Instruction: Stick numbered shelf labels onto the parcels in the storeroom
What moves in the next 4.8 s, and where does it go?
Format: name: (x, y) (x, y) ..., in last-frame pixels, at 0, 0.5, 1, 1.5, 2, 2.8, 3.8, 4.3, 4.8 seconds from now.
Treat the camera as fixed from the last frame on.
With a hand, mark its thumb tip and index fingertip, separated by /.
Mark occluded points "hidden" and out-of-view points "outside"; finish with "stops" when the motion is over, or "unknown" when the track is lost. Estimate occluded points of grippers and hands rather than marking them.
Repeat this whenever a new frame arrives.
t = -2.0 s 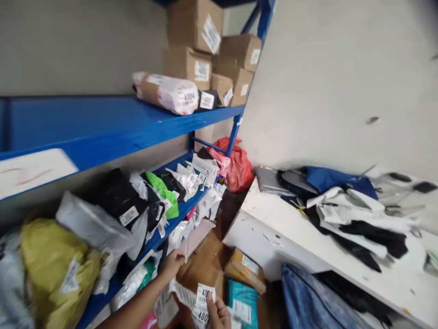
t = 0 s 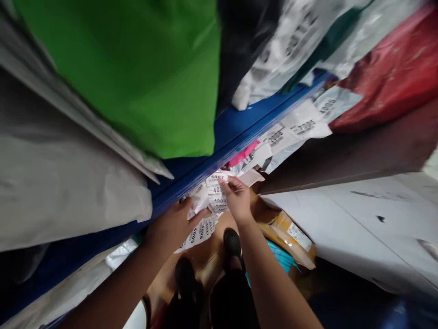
strip of numbered labels: (214, 207) (216, 207) (233, 219) (226, 214) (204, 216) (193, 243) (194, 240) (219, 252) (191, 249)
label 4001: (218, 177) (216, 175) (230, 202) (221, 197) hidden hidden (206, 191) stops
label 4002: (218, 191) (217, 188) (234, 221) (228, 212) (211, 220) (186, 232) (185, 217) stops
label 4003: (219, 204) (219, 200) hidden hidden hidden (195, 246) (206, 243) (211, 241) (187, 234)
label 4004: hidden (219, 209) hidden hidden hidden hidden hidden (225, 258) (195, 245)
left hand: (202, 211)/(189, 208) (195, 211)/(187, 208) (215, 209)/(210, 198) (214, 196)/(215, 191) (218, 206)/(218, 185) (188, 227)/(193, 213) (177, 227)/(186, 203) (196, 242)/(197, 224) (180, 234)/(189, 234)
right hand: (218, 178)/(218, 179) (216, 177)/(219, 180) (234, 203)/(229, 203) (224, 196)/(221, 195) (213, 180)/(224, 187) (185, 235)/(190, 233) (188, 217)/(198, 226) (212, 244)/(221, 243) (169, 192)/(173, 187)

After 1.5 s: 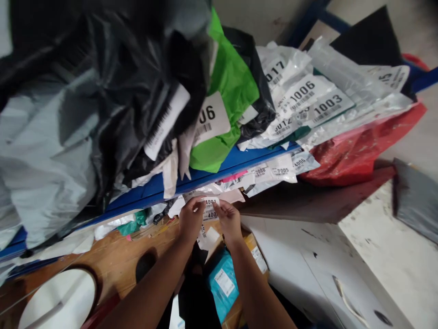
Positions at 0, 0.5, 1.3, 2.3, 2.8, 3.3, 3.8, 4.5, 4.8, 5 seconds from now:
strip of numbered labels: (209, 216) (192, 213) (178, 230) (178, 229) (196, 242) (177, 233) (180, 225) (182, 224) (175, 246) (168, 250)
label 4001: (211, 202) hidden hidden (205, 193) stops
label 4002: (211, 215) (198, 217) (176, 220) (178, 209) (176, 207) (176, 207) hidden hidden hidden hidden
label 4003: hidden hidden (179, 233) (188, 233) (193, 232) (177, 221) (174, 208) (172, 200) (171, 202) (175, 198)
label 4004: hidden hidden hidden hidden (199, 247) (181, 231) (178, 220) (177, 210) (170, 221) (165, 238)
label 4005: hidden hidden hidden hidden hidden hidden hidden (182, 220) (176, 238) (172, 248)
left hand: (205, 200)/(206, 197) (204, 209)/(209, 193) (177, 218)/(183, 209) (168, 215)/(180, 199) (180, 230)/(184, 217) (174, 219)/(178, 222) (166, 205)/(173, 209) (173, 201)/(178, 211) (168, 227)/(175, 241) (163, 242)/(172, 243)
right hand: (213, 202)/(210, 200) (208, 188)/(214, 196) (177, 221)/(180, 221) (180, 209)/(184, 219) (193, 234)/(199, 236) (173, 186)/(176, 183) (179, 201)/(184, 191) (174, 193)/(179, 194) (169, 197)/(180, 196) (171, 199)/(183, 193)

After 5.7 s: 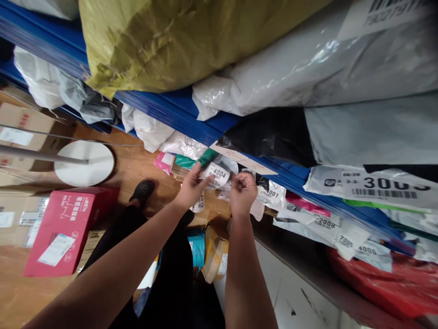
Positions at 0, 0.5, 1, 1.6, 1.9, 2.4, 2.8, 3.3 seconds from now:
strip of numbered labels: (214, 179) (207, 199) (214, 201) (206, 204) (209, 200) (185, 179) (189, 187) (197, 187)
label 4004: (219, 173) (230, 170) (229, 169) (229, 170) (229, 171) (229, 172) hidden hidden
label 4005: hidden hidden (223, 181) (210, 177) (203, 175) (192, 171) (208, 180) (210, 168)
left hand: (215, 176)/(212, 168) (228, 174)/(216, 181) (227, 170)/(216, 180) (222, 174)/(214, 186) (217, 191)/(207, 201) (189, 175)/(187, 175) (210, 175)/(209, 173) (206, 158)/(209, 165)
right hand: (234, 174)/(233, 177) (229, 171)/(229, 172) (226, 165)/(228, 164) (226, 165)/(229, 167) (226, 166)/(230, 170) (241, 166)/(244, 165) (222, 167)/(223, 168) (219, 168)/(212, 164)

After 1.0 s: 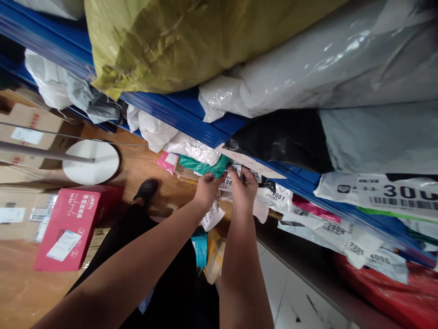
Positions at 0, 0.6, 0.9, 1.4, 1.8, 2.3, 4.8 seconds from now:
strip of numbered labels: (218, 203) (209, 206) (212, 202) (189, 180) (193, 189) (201, 188) (202, 169)
label 4005: (227, 183) (214, 178) (207, 176) (196, 172) (212, 182) (214, 170) hidden
left hand: (232, 172)/(220, 181) (226, 175)/(218, 187) (221, 193)/(211, 203) (193, 176)/(191, 176) (214, 177)/(213, 175) (210, 159)/(213, 167) (206, 147)/(205, 157)
right hand: (230, 167)/(233, 165) (231, 166)/(234, 168) (231, 167)/(235, 172) (246, 168)/(249, 167) (226, 168)/(227, 170) (224, 169)/(216, 165) unknown

